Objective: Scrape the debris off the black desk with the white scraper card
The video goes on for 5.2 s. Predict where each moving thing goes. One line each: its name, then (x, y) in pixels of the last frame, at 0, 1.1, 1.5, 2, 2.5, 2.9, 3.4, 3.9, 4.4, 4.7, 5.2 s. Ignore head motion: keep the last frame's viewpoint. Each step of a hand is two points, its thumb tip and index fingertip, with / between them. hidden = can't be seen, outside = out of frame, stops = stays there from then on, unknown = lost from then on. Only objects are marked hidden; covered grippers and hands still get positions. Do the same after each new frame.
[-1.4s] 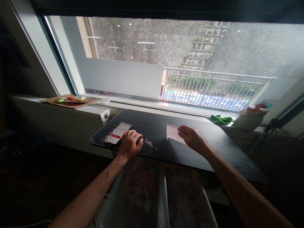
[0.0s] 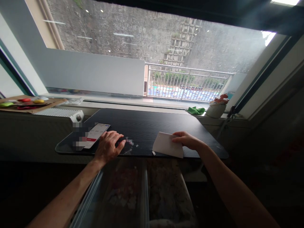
white scraper card: (168, 145) (168, 140) (159, 140) (150, 142) (145, 142) (150, 144) (148, 143) (146, 145) (144, 143) (144, 142) (145, 138)
left hand: (124, 140)/(124, 138) (124, 140)/(123, 137) (124, 140)/(124, 137) (124, 140)/(124, 137) (124, 141)/(124, 137) (124, 140)/(124, 137) (124, 140)/(124, 137) (124, 140)/(124, 137) (122, 139)/(124, 137) (121, 138)/(123, 137) (119, 137)/(123, 136)
right hand: (171, 141)/(170, 139) (172, 138)/(171, 135) (164, 138)/(162, 134) (155, 138)/(153, 135) (151, 137)/(149, 135) (154, 140)/(153, 138) (153, 141)/(151, 138) (150, 141)/(148, 138) (149, 140)/(147, 137) (149, 139)/(147, 136) (150, 136)/(147, 134)

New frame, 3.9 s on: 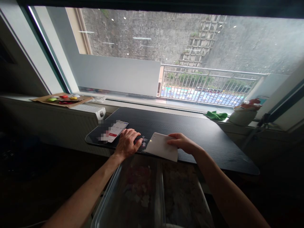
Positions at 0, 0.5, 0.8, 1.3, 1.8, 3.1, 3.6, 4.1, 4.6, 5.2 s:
white scraper card: (162, 146) (160, 144) (160, 143) (161, 139) (152, 137) (157, 141) (153, 141) (149, 144) (158, 147) (163, 142)
left hand: (141, 139)/(141, 136) (140, 137)/(141, 136) (139, 136)/(140, 135) (138, 135)/(140, 135) (131, 130)/(137, 132) (133, 131)/(138, 133) stops
right hand: (167, 143)/(165, 139) (166, 142)/(164, 139) (166, 140)/(163, 138) (166, 138)/(164, 135) (157, 135)/(155, 132) (161, 138)/(159, 136) (157, 139)/(155, 136) (155, 141)/(152, 140) (165, 147)/(160, 141) (171, 144)/(166, 140)

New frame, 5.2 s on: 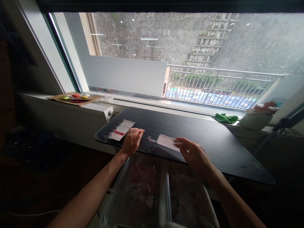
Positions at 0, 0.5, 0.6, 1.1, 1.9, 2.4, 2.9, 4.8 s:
white scraper card: (170, 143) (169, 148) (169, 149) (171, 156) (175, 147) (177, 144) (178, 143) (160, 155)
left hand: (141, 131)/(145, 133) (141, 131)/(145, 133) (141, 132)/(145, 134) (141, 132)/(145, 134) (147, 138)/(149, 138) (153, 155)/(157, 156) (142, 159)/(147, 162) (153, 153)/(151, 157)
right hand: (179, 146)/(173, 141) (178, 149)/(172, 145) (179, 151)/(172, 146) (183, 158)/(176, 152) (181, 145)/(177, 139) (185, 143)/(182, 138) (185, 143)/(183, 138) (167, 155)/(161, 157)

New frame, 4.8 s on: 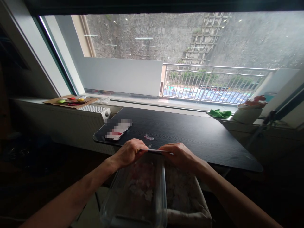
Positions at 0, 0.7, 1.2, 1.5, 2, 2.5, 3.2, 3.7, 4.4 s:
white scraper card: (156, 151) (156, 147) (155, 146) (152, 143) (153, 146) (156, 148) (159, 146) (159, 149) (164, 154)
left hand: (149, 149)/(148, 154) (149, 146)/(148, 150) (148, 147)/(146, 149) (148, 145)/(144, 148) (149, 147)/(143, 151) (151, 148)/(144, 152) (154, 147)/(149, 151) stops
right hand: (162, 151)/(157, 153) (162, 146)/(157, 146) (158, 147)/(159, 152) (158, 145)/(159, 151) (159, 148)/(162, 153) (162, 148)/(164, 154) (164, 148)/(168, 154) (165, 150)/(170, 157) (165, 153)/(161, 152)

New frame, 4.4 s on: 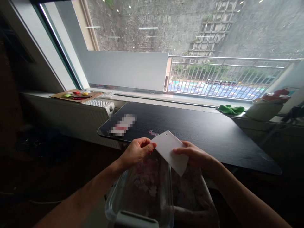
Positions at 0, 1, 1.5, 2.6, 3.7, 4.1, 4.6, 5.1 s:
white scraper card: (171, 151) (162, 140) (163, 141) (172, 136) (165, 141) (168, 140) (170, 135) (163, 141)
left hand: (156, 143)/(153, 149) (142, 144)/(143, 143) (142, 144)/(144, 143) (143, 130)/(148, 127) stops
right hand: (172, 151)/(167, 149) (170, 140)/(164, 143) (172, 141)/(167, 146) (172, 132)/(171, 129) (164, 136)/(164, 134) (168, 135)/(166, 132) (169, 131)/(168, 128) (162, 136)/(161, 133)

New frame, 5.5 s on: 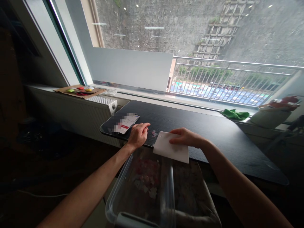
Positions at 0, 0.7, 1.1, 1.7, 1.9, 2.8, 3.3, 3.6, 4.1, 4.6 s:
white scraper card: (171, 147) (169, 138) (165, 146) (171, 135) (171, 137) (167, 141) (170, 138) stops
right hand: (169, 143)/(167, 139) (169, 133)/(168, 129) (164, 141)/(162, 138) (172, 130)/(171, 127) (172, 132)/(170, 129) (167, 137)/(165, 134) (170, 134)/(168, 130) stops

